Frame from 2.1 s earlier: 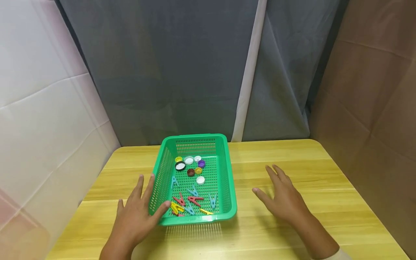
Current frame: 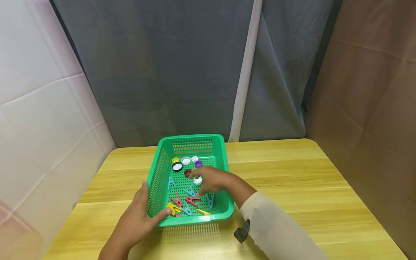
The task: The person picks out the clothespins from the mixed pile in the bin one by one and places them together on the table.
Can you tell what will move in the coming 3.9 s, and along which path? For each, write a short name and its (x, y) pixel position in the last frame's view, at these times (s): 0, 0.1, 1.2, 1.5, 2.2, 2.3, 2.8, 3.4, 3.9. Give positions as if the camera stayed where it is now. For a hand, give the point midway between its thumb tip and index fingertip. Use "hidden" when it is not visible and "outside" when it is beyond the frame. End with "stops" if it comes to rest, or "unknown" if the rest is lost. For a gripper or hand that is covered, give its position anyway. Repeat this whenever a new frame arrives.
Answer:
light blue clothespin: (191, 193) (191, 193) (191, 193) (192, 193) (190, 191) (189, 191) (188, 189) (189, 185) (191, 179)
right hand: (184, 186) (183, 188) (180, 196) (181, 195) (182, 193) (181, 193) (180, 192) (178, 185) (178, 181)

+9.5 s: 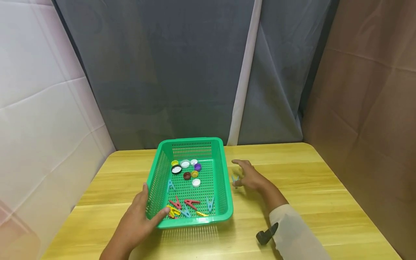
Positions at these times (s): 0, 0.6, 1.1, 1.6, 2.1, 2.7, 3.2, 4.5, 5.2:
right hand: (223, 171) (217, 154) (195, 165) (187, 184) (189, 196) (191, 201) (190, 200) (188, 193) (187, 196)

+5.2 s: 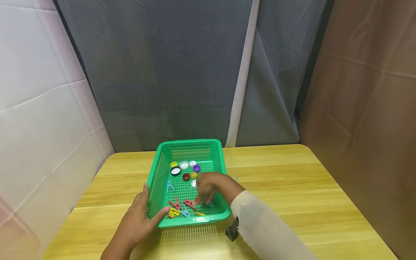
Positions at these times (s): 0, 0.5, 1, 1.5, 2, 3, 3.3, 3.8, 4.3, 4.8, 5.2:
light blue clothespin: (210, 204) (202, 201) (195, 202) (192, 193) (193, 192) (190, 189) (191, 187) (197, 205) stops
right hand: (187, 196) (183, 192) (186, 194) (186, 192) (188, 190) (183, 186) (183, 187) (184, 185) (186, 192) (184, 194) (183, 195)

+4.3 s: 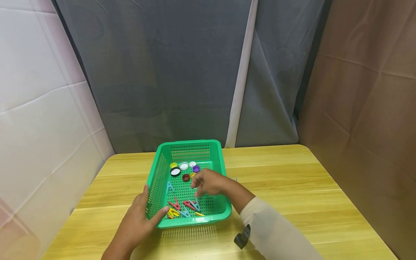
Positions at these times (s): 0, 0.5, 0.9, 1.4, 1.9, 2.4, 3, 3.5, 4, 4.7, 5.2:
light blue clothespin: (196, 205) (196, 205) (198, 207) (198, 206) (197, 207) (195, 204) (193, 196) (197, 195) (210, 191) (232, 181) (242, 178)
right hand: (186, 192) (184, 195) (183, 196) (183, 196) (183, 196) (185, 195) (185, 190) (191, 191) (201, 183) (221, 174) (230, 173)

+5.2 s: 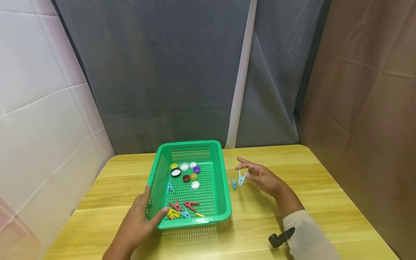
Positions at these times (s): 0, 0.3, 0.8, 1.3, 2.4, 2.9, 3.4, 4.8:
right hand: (231, 173) (234, 174) (234, 175) (233, 176) (233, 185) (232, 183) (232, 184) (211, 172)

